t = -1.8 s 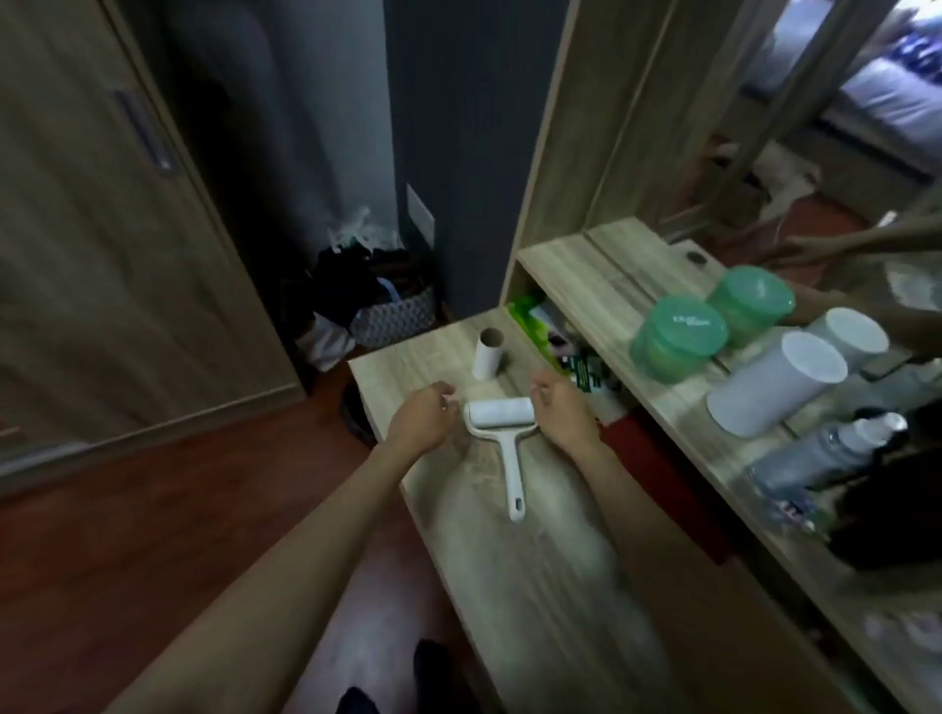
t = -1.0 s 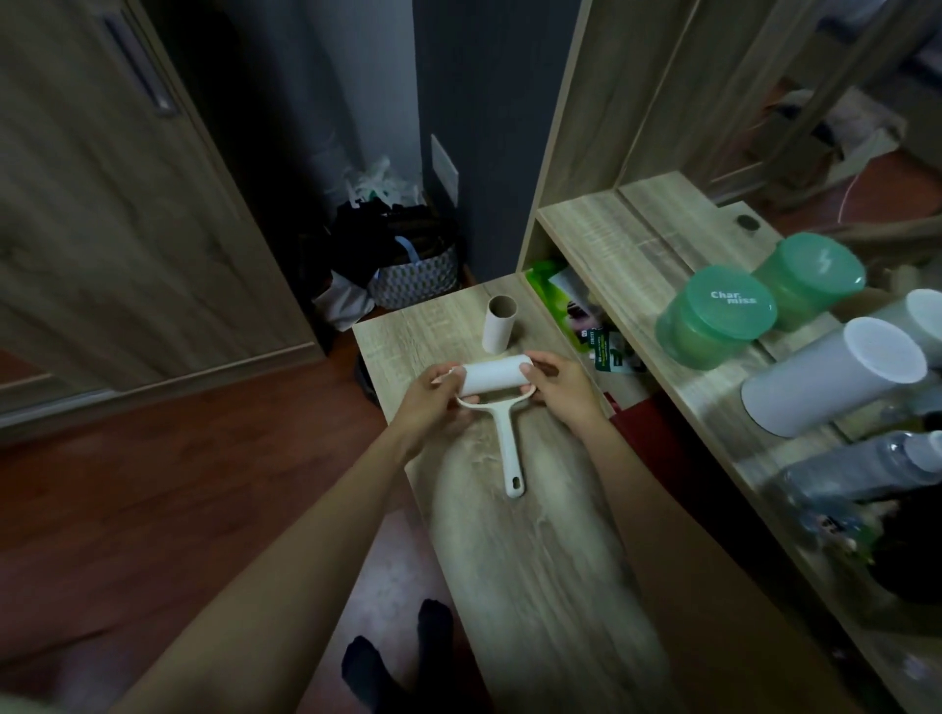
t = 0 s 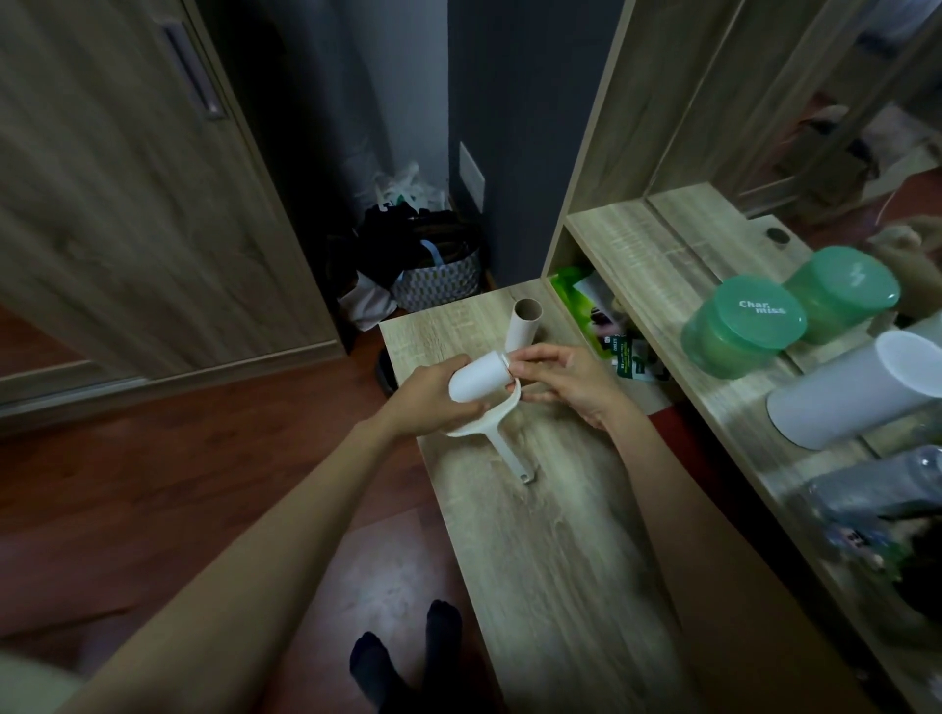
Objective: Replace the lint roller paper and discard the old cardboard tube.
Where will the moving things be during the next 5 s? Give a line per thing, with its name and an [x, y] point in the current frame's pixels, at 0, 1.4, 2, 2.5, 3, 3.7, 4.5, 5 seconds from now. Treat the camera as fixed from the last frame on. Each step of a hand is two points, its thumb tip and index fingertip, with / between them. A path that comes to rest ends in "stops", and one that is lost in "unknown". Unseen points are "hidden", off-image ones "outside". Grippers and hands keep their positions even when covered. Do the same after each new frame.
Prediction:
white lint roller handle: [493, 434] [494, 434] [496, 445] [513, 452] [521, 465] [524, 467] [564, 462] [562, 461]
used white lint roller tube: [480, 377] [486, 372] [489, 375] [496, 389] [498, 410] [491, 411] [472, 395] [485, 353]
left hand: [484, 408]/[476, 386] [500, 394]/[507, 343] [498, 397]/[510, 350] [505, 405]/[513, 366] [510, 416]/[520, 379] [501, 412]/[505, 375] [476, 388]/[477, 362] [486, 343]/[470, 337]
right hand: [512, 371]/[508, 361] [520, 367]/[517, 360] [528, 378]/[521, 375] [529, 381]/[523, 380] [531, 403]/[531, 398] [521, 402]/[528, 398] [558, 406]/[559, 418] [524, 371]/[514, 368]

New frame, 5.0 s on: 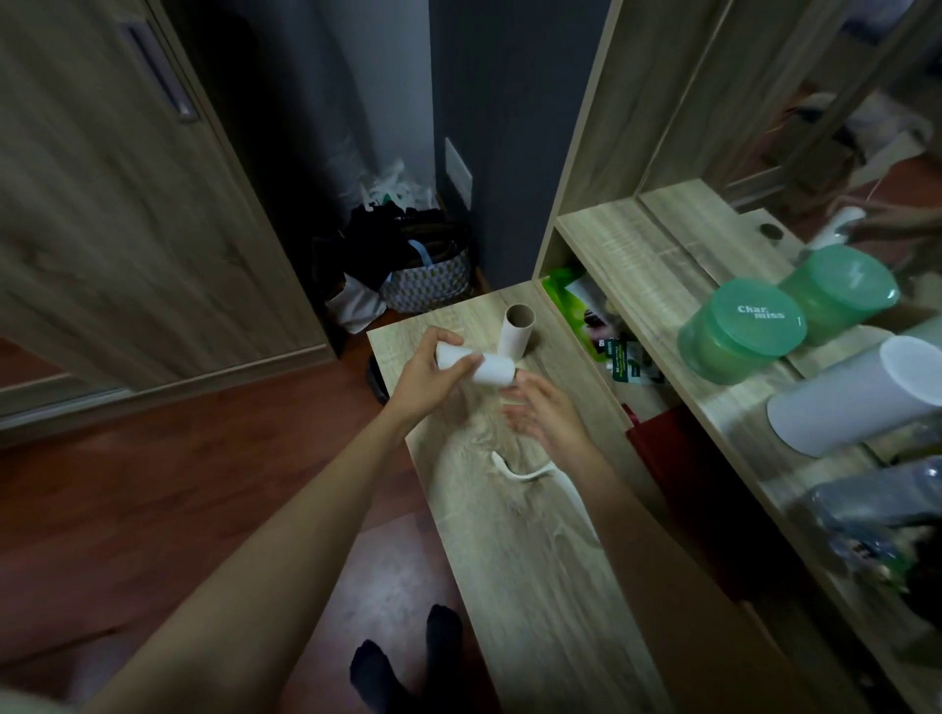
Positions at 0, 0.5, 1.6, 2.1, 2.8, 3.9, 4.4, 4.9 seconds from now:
used white lint roller tube: [477, 365] [470, 377] [469, 381] [437, 379] [456, 367] [504, 373] [462, 340] [345, 312]
round white end cap: hidden hidden [510, 390] [503, 398] [495, 405] stops
round white end cap: hidden hidden hidden hidden [410, 367] [454, 400] stops
left hand: [478, 354]/[462, 348] [462, 359]/[456, 360] [462, 363]/[457, 363] [430, 367]/[424, 364] [434, 374]/[427, 356] [440, 397]/[443, 384] [422, 336]/[422, 311] [315, 307]/[310, 298]
right hand: [518, 381]/[508, 378] [499, 395]/[508, 385] [492, 405]/[512, 391] [504, 399]/[512, 392] [495, 358]/[492, 357] [514, 361]/[522, 337] [477, 323]/[483, 303] [396, 293]/[405, 295]

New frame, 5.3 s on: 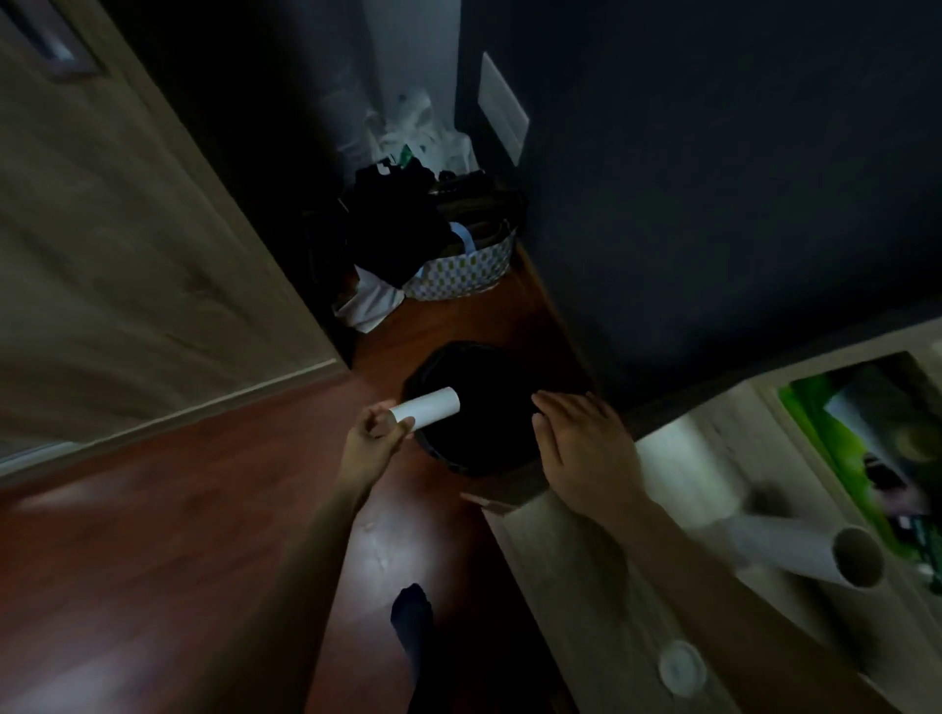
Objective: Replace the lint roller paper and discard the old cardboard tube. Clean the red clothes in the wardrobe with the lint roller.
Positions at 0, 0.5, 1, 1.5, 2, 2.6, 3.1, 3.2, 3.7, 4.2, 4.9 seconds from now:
used white lint roller tube: [424, 409] [465, 412] [471, 423] [471, 423] hidden hidden hidden hidden hidden hidden hidden
fresh white lint paper roll: [805, 549] [805, 549] [805, 549] [805, 549] [791, 549] [790, 548] [831, 685] [830, 690] [760, 635] [779, 636] [671, 616]
round white end cap: [681, 668] [681, 668] [681, 668] [681, 668] [681, 668] [704, 701] [698, 644] [697, 644] [685, 650] [728, 665] hidden
left hand: [411, 422]/[396, 413] [451, 423]/[443, 403] [409, 422]/[422, 405] [458, 512]/[485, 493] [698, 675]/[665, 606] outside/[698, 693] [709, 658]/[701, 633] [700, 657]/[700, 630] [696, 676]/[676, 626] [752, 699]/[721, 635] [681, 681]/[660, 632]
right hand: [539, 416]/[537, 407] [544, 423]/[547, 415] [546, 419]/[541, 415] [649, 459]/[614, 419] [823, 603]/[830, 515] [837, 599]/[833, 544] outside outside outside/[919, 710] outside/[908, 687] [810, 708]/[804, 629]

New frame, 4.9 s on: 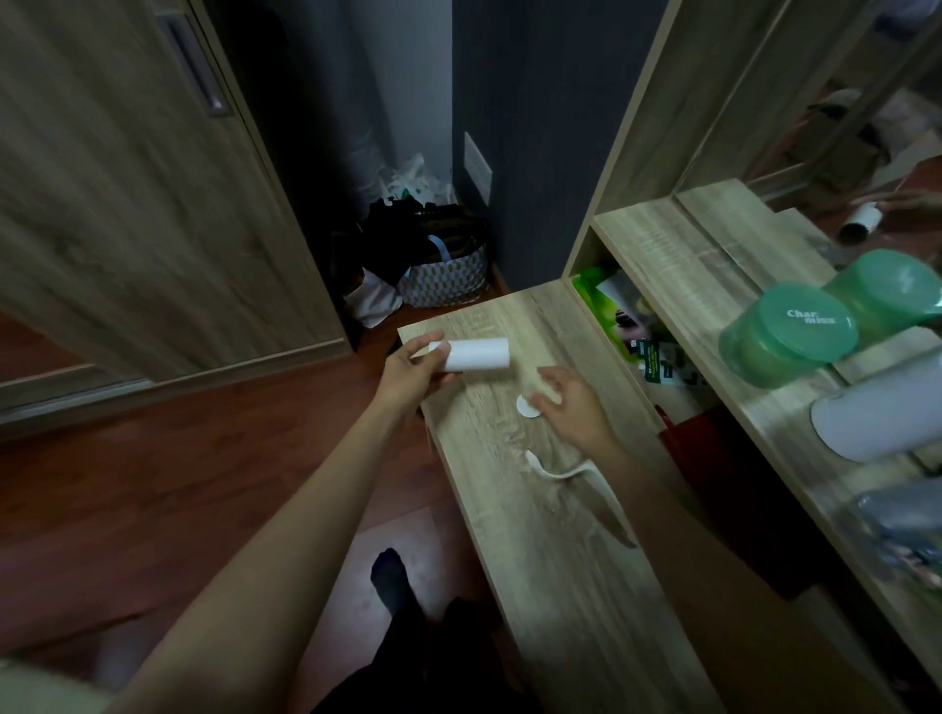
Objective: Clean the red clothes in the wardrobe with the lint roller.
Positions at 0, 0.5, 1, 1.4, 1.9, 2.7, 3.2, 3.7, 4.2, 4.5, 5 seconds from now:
white lint roller handle: [590, 473] [590, 473] [590, 473] [590, 473] [589, 469] [560, 419] [557, 412] [555, 418] [539, 433] [544, 420] [534, 433]
fresh white lint paper roll: [468, 355] [463, 362] [473, 363] [492, 383] [508, 398] [496, 383] [499, 388] [501, 393] [493, 408] [499, 397] [491, 407]
round white end cap: [528, 405] [523, 378] [513, 360] [510, 350] [518, 362] [493, 347] [500, 348] [505, 353] [505, 368] [512, 357] [506, 366]
round white end cap: hidden hidden hidden [475, 419] [501, 438] [502, 422] [500, 430] [498, 436] [482, 451] [488, 442] [477, 449]
left hand: [446, 347]/[448, 340] [442, 353]/[443, 346] [447, 356]/[449, 349] [493, 406]/[486, 378] [515, 422]/[508, 352] [506, 393]/[487, 361] [509, 398]/[495, 361] [512, 406]/[498, 363] [501, 421]/[495, 371] [506, 414]/[497, 376] [495, 425]/[494, 382]
right hand: [529, 391]/[541, 368] [523, 382]/[528, 362] [510, 364]/[512, 347] [523, 360]/[518, 346] [584, 423]/[591, 411] [561, 374]/[555, 362] [554, 366]/[546, 351] [553, 372]/[546, 370] [536, 383]/[528, 392] [546, 364]/[536, 376] [536, 378]/[527, 385]

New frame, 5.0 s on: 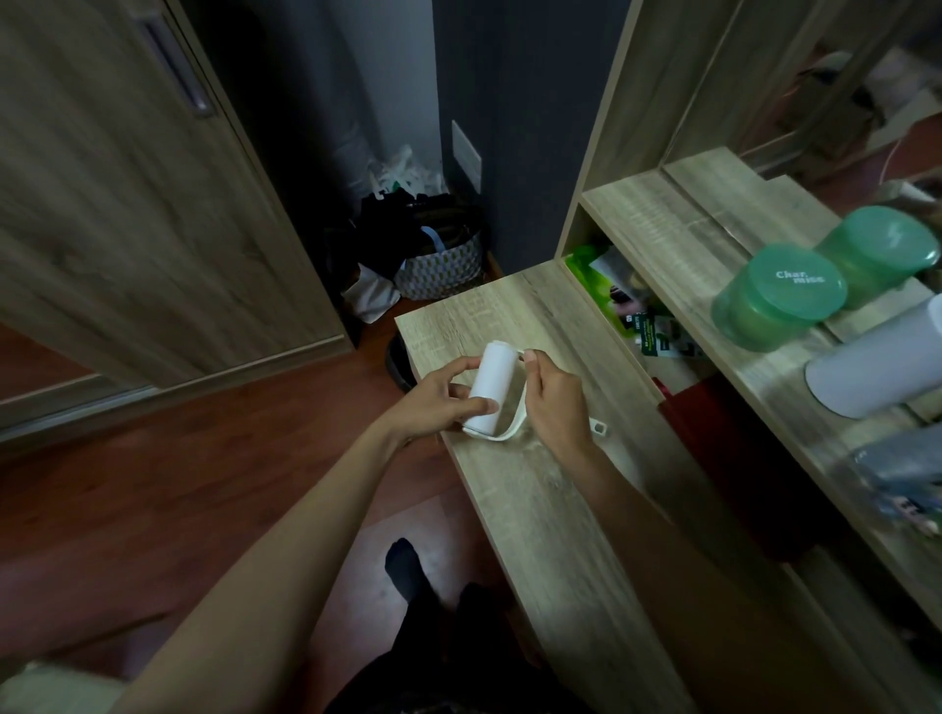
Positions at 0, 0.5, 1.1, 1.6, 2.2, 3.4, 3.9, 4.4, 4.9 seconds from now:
white lint roller handle: [534, 412] [519, 373] [507, 370] [465, 352] [254, 185] [162, 25] [72, 30] outside outside
fresh white lint paper roll: [490, 389] [484, 342] [495, 323] [462, 304] [283, 161] [200, 26] [102, 29] outside outside
round white end cap: [502, 346] [506, 308] [539, 311] [506, 291] [324, 149] [231, 16] [137, 13] outside outside
round white end cap: [478, 430] [461, 377] [451, 335] [418, 317] [238, 172] [164, 35] [62, 41] outside outside
wooden sliding wardrobe door: [134, 184] [134, 184] [134, 184] [134, 184] [134, 184] outside outside outside outside
left hand: [494, 405]/[491, 363] [477, 359]/[470, 331] [465, 301]/[464, 295] [431, 291]/[431, 283] [175, 172]/[178, 157] [172, 81]/outside [65, 83]/outside outside outside
right hand: [532, 356]/[524, 364] [531, 345]/[517, 388] [524, 346]/[497, 398] [488, 332]/[464, 383] [305, 189]/[285, 238] [215, 47]/[202, 92] [127, 51]/[117, 96] outside outside

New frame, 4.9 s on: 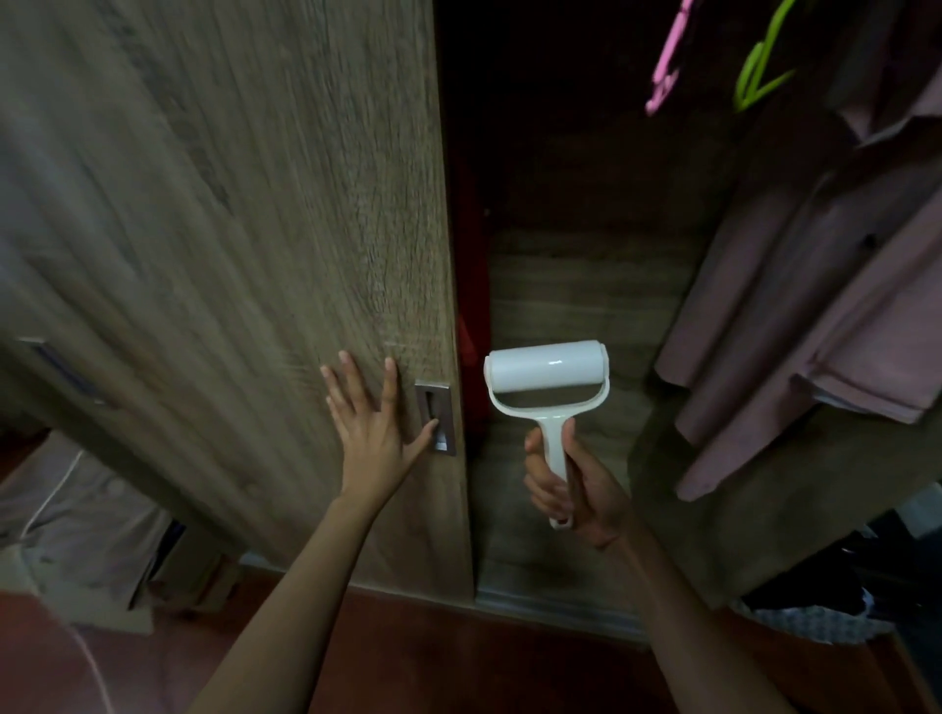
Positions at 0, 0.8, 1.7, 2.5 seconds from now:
white lint roller handle: [552, 425] [487, 378] [547, 364] [359, 275]
fresh white lint paper roll: [546, 367] [477, 317] [541, 302] [324, 201]
round white end cap: [603, 361] [530, 307] [599, 292] [395, 179]
round white end cap: [490, 371] [419, 328] [480, 311] [243, 224]
wooden sliding wardrobe door: [272, 324] [174, 325] stops
red shirt: [469, 272] [469, 272] [417, 243] [359, 239]
left hand: [438, 419]/[385, 353] [352, 407]/[291, 347] [388, 348]/[365, 316] [133, 317]/[88, 206]
right hand: [557, 419]/[517, 448] [485, 373]/[439, 393] [539, 362]/[489, 381] [362, 268]/[307, 309]

